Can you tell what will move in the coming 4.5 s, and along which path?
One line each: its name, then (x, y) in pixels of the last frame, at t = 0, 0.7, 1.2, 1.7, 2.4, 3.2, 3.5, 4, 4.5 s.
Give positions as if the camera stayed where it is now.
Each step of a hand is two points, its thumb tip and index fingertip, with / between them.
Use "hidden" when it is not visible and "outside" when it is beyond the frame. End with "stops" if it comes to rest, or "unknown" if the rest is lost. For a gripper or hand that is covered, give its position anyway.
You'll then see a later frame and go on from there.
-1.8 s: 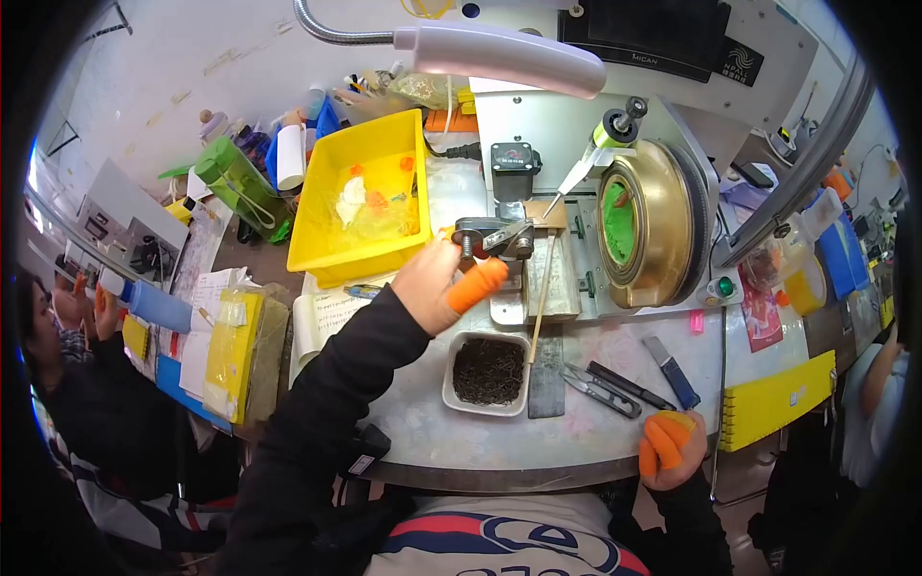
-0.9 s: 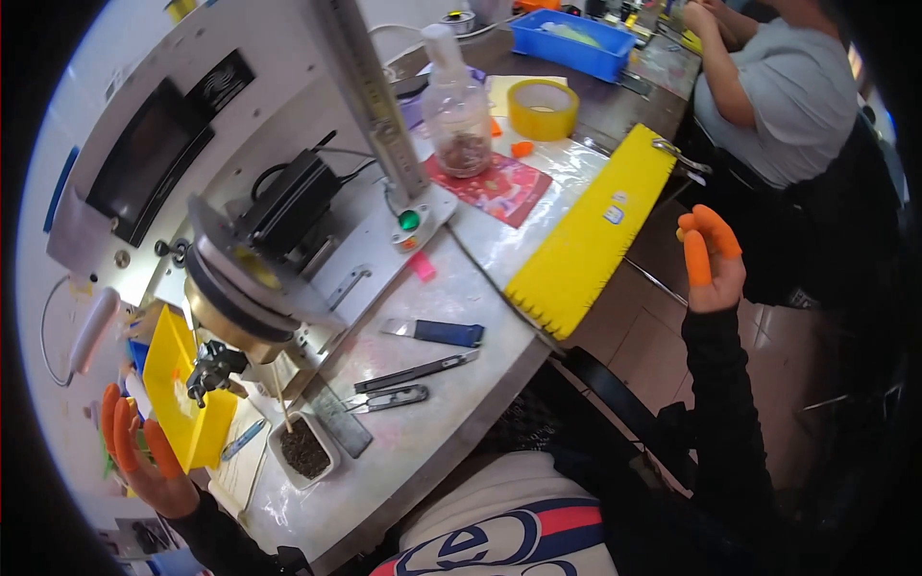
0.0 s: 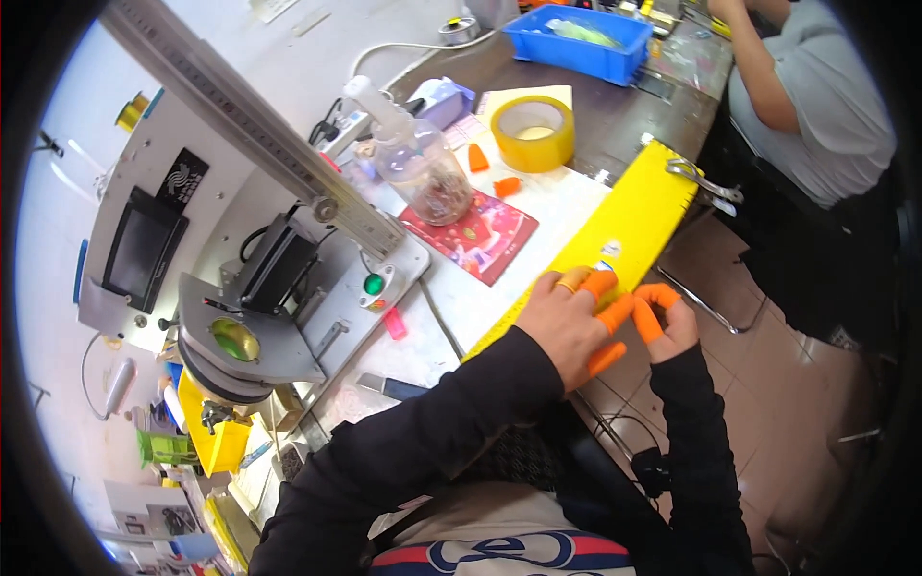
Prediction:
left hand: (612, 345)/(622, 300) (612, 309)/(622, 276) (483, 429)/(486, 407) (304, 480)/(285, 480) (192, 428)/(179, 421) (207, 429)/(190, 418) (211, 431)/(198, 418) (221, 429)/(204, 417) (230, 408)/(225, 369)
right hand: (634, 305)/(635, 303) (640, 291)/(646, 288) (508, 403)/(514, 397) (334, 472)/(303, 473) unknown

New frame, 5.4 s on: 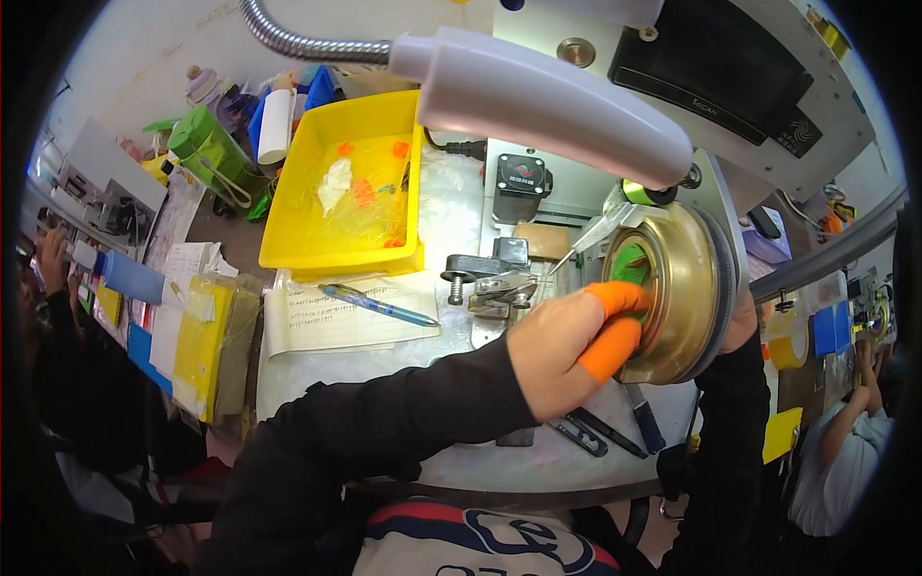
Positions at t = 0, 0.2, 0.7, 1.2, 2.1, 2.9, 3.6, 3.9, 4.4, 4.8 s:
thin wooden swab stick: (523, 348) (523, 348) (523, 348) (523, 348) (523, 348) (523, 348) (523, 348) (523, 348) (548, 369) (584, 378)
left hand: (628, 340)/(639, 308) (499, 357)/(519, 331) (430, 288)/(438, 276) (87, 465)/(191, 539) (506, 264)/(547, 242) (468, 459)/(495, 457) (522, 242)/(537, 231) (514, 464)/(530, 467) (483, 463)/(497, 454) (492, 442)/(495, 435)
right hand: (705, 308)/(685, 272) (708, 321)/(700, 295) (701, 311)/(698, 290) (503, 451)/(523, 389) (532, 254)/(532, 239) (547, 321)/(526, 306) (527, 286)/(537, 250) (520, 415)/(502, 375) (551, 435)/(551, 415) (574, 501)/(588, 510)

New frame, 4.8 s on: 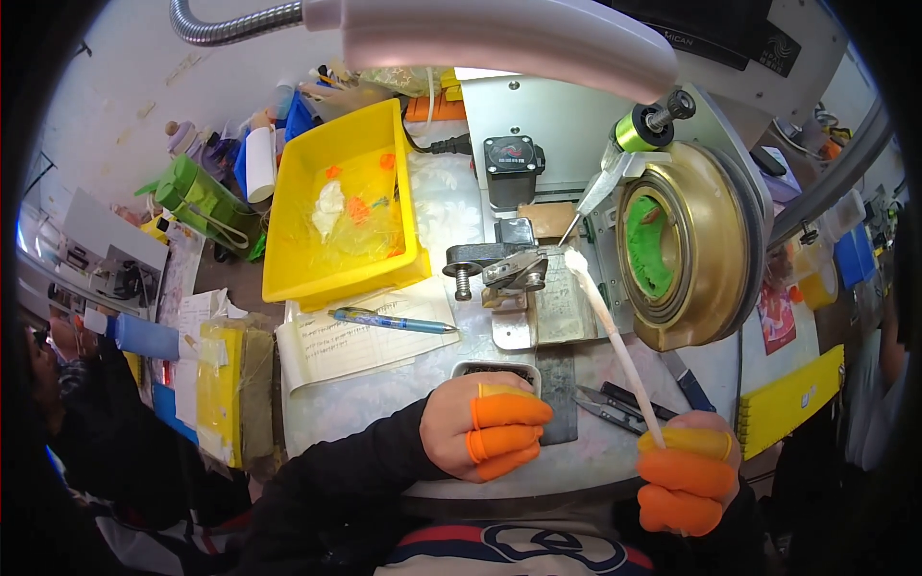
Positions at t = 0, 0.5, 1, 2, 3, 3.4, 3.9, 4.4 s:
thin wooden swab stick: (622, 353) (591, 363) (577, 362) (555, 360) stops
metal thread snips: (614, 412) hidden hidden (627, 392) (636, 427) (636, 431) (605, 418) (613, 427)
right hand: (632, 492)/(649, 499) (594, 444)/(587, 427) (547, 398)/(533, 358) (641, 408)/(645, 390) (623, 430)/(632, 415) (617, 431)/(628, 417) (594, 424)/(600, 402) (594, 429)/(607, 398)

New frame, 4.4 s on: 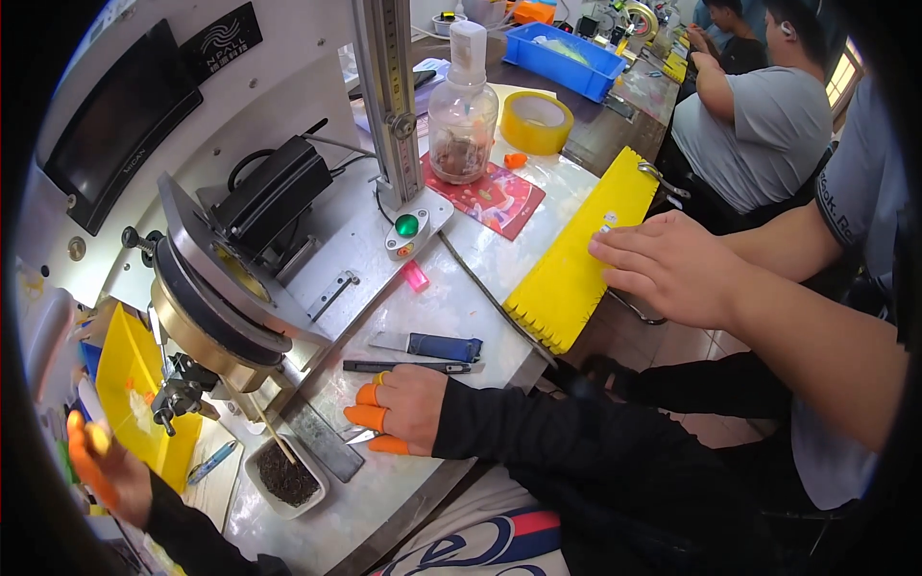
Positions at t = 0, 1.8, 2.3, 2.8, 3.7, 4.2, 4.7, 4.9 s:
metal thread snips: (375, 435) hidden (390, 421) stops
left hand: (94, 455)/(80, 430) (166, 432)/(172, 421) (164, 414)/(161, 402) (161, 431)/(153, 415) (186, 434)/(165, 416) (193, 422)/(177, 406) (208, 417)/(193, 408) (217, 405)/(198, 395)
right hand: (378, 442)/(356, 414) (611, 279)/(602, 276) (718, 155)/(716, 148) (735, 136)/(751, 80) (624, 280)/(606, 273) (480, 452)/(459, 452) (432, 439)/(414, 433) (432, 426)/(421, 420)

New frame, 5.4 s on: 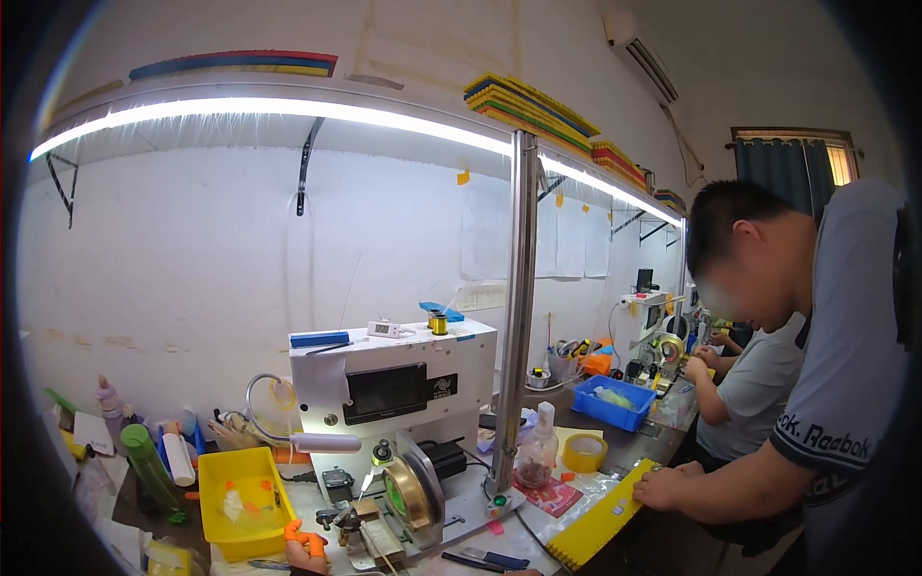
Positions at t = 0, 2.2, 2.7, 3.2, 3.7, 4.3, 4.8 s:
left hand: (312, 535)/(298, 523) (308, 527)/(300, 511) (312, 531)/(303, 514) (309, 530)/(301, 514) (317, 526)/(311, 512) (316, 532)/(310, 521) (328, 529)/(324, 517)

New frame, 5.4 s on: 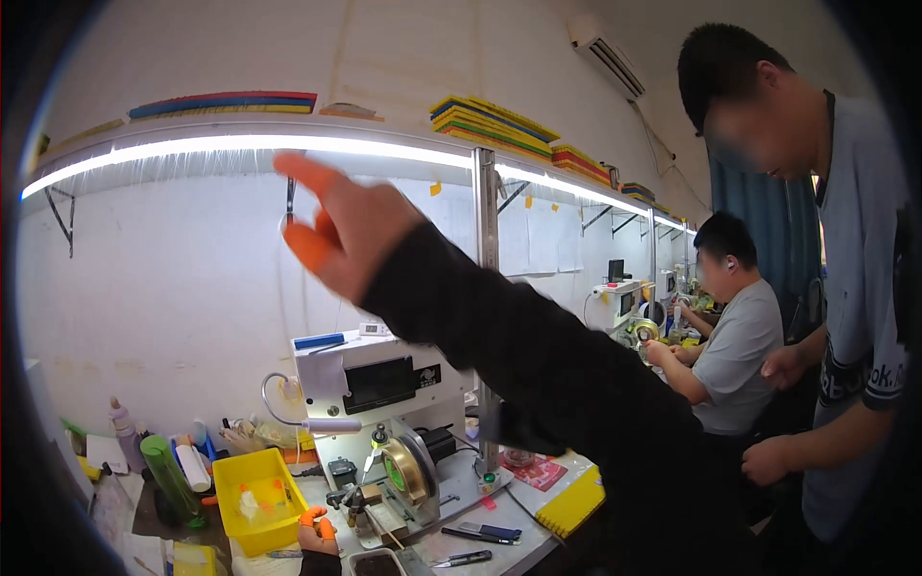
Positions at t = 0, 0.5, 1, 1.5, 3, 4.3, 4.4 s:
left hand: (322, 522)/(321, 514) (343, 521)/(341, 511) (317, 528)/(309, 511) (305, 520)/(300, 504) (297, 518)/(292, 503) (302, 519)/(297, 502) (274, 504)/(267, 484)
right hand: (302, 235)/(299, 163) (510, 540)/(499, 529) (483, 557)/(477, 546) (484, 556)/(477, 544) (483, 555)/(478, 544) (488, 561)/(483, 545) (488, 567)/(479, 549)

